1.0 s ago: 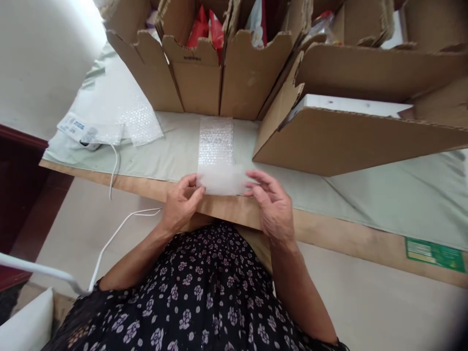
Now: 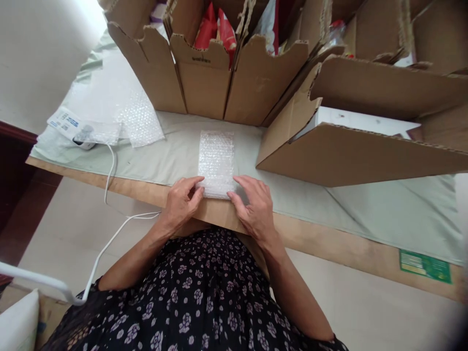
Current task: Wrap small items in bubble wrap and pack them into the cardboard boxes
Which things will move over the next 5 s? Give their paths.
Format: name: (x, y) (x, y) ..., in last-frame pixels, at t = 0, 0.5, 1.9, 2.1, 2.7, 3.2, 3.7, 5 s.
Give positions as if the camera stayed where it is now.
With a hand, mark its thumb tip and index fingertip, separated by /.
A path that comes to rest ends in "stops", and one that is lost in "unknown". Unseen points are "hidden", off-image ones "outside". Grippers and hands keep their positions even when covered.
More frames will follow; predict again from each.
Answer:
bubble wrap strip: (217, 168) (221, 174) (241, 191) (253, 206) outside (376, 86) (326, 124) (414, 176)
cardboard box holding a white carton: (358, 129) (358, 129) (358, 129) (358, 129) (358, 129) (358, 129) (358, 129) (420, 196)
left hand: (201, 188)/(204, 179) (203, 194)/(208, 185) (234, 207)/(241, 183) (242, 219)/(243, 188) (277, 172)/(274, 137) (285, 177)/(281, 136) (282, 178)/(282, 135) (306, 216)/(301, 167)
right hand: (231, 191)/(228, 181) (224, 195)/(219, 189) (238, 208)/(239, 192) (268, 203)/(259, 199) unknown

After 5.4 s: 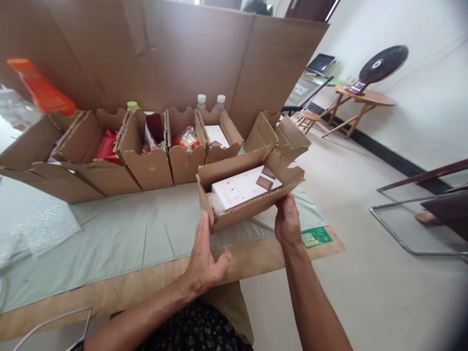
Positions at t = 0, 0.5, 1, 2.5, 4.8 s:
cardboard box holding a white carton: (247, 190) (254, 185) (259, 182) (255, 145) (244, 138)
cardboard box holding a white carton: (219, 137) (219, 137) (219, 137) (219, 137) (220, 205)
white carton with brown squares: (216, 137) (216, 137) (216, 137) (216, 137) (213, 210)
left hand: (226, 253)/(206, 213) (249, 269)/(249, 225) (251, 269)/(258, 231) (247, 267)/(254, 238) (187, 236)/(175, 194)

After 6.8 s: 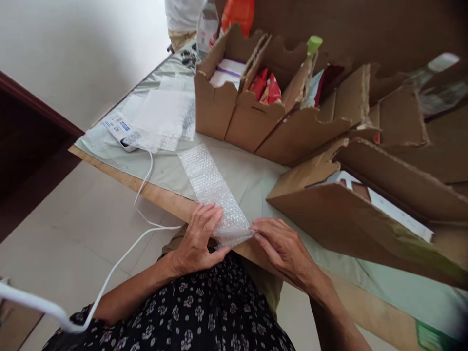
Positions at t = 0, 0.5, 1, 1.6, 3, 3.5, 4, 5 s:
bubble wrap strip: (214, 195) (218, 203) (218, 194) (219, 192) (205, 197) (214, 206) (220, 209) (266, 250)
left hand: (226, 242)/(225, 211) (219, 230)/(221, 205) (222, 232)/(225, 215) (214, 217)/(218, 210) (203, 211)/(205, 203) (204, 211)/(206, 197) (210, 212)/(213, 204) (286, 265)/(283, 236)
right hand: (259, 234)/(249, 233) (258, 237)/(257, 225) (236, 234)/(229, 227) (233, 232)/(227, 225) (222, 206)/(218, 198) (222, 211)/(218, 203) (231, 217)/(230, 214) (313, 276)/(303, 261)

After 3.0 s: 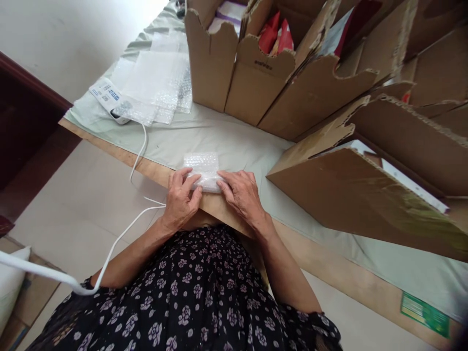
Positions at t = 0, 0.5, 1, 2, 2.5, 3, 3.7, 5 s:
bubble wrap strip: (203, 174) (212, 182) (218, 186) (264, 224) (353, 148) (330, 158) (325, 204) (325, 204)
cardboard box holding a white carton: (377, 177) (377, 177) (377, 177) (377, 177) (377, 177) (377, 177) (409, 183) (406, 202)
left hand: (199, 186)/(201, 178) (200, 185)/(202, 170) (206, 186)/(210, 178) (279, 232)/(279, 206) (316, 203)/(319, 155) (313, 190)/(334, 156) (308, 199)/(323, 161) (316, 273)/(374, 245)
right hand: (219, 181)/(216, 173) (219, 186)/(215, 178) (228, 192)/(227, 189) (307, 244)/(298, 231) (427, 119)/(402, 129) (349, 147)/(353, 151) outside outside

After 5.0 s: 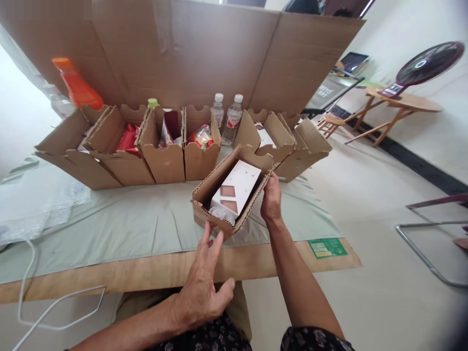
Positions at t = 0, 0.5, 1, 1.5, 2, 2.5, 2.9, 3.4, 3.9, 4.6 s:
cardboard box holding a white carton: (234, 192) (227, 185) (235, 184) (236, 154) (235, 136) stops
cardboard box holding a snack packet: (202, 143) (202, 143) (202, 143) (202, 143) (202, 143) (198, 143) (182, 195) (193, 194) (248, 181) (255, 175)
left hand: (224, 276)/(221, 231) (230, 270)/(236, 231) (240, 270)/(252, 233) (253, 214)/(253, 190) (231, 217)/(235, 199) (183, 237)/(190, 223) (165, 260)/(162, 233) (181, 263)/(169, 233) (213, 220)/(204, 191) (159, 247)/(166, 230)
right hand: (271, 177)/(262, 168) (261, 165)/(257, 153) (265, 165)/(254, 156) (264, 172)/(250, 176) (252, 172)/(248, 172) (210, 155)/(207, 155) (192, 304)/(173, 276) (230, 170)/(217, 172) (271, 204)/(272, 195) (138, 218)/(131, 219)

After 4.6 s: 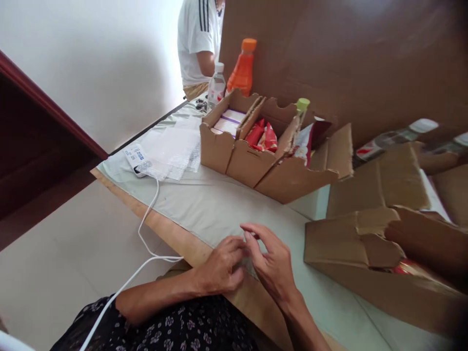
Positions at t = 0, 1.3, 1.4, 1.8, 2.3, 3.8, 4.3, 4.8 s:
wide bubble wrap sheet: (175, 146) (182, 189) (206, 214) (253, 260) (254, 260) (263, 264) (268, 273) (270, 264)
left hand: (242, 267)/(258, 256) (197, 240)/(201, 232) (187, 243)/(190, 239) (217, 273)/(230, 257) (226, 254)/(224, 255) (234, 308)/(253, 301) (245, 283)/(251, 288) (248, 272)/(251, 262)
right hand: (248, 232)/(240, 227) (209, 201)/(206, 205) (234, 235)/(228, 236) (277, 309)/(264, 304) (284, 280)/(284, 262) (265, 302)/(257, 278) (258, 317)/(277, 281) (279, 299)/(291, 281)

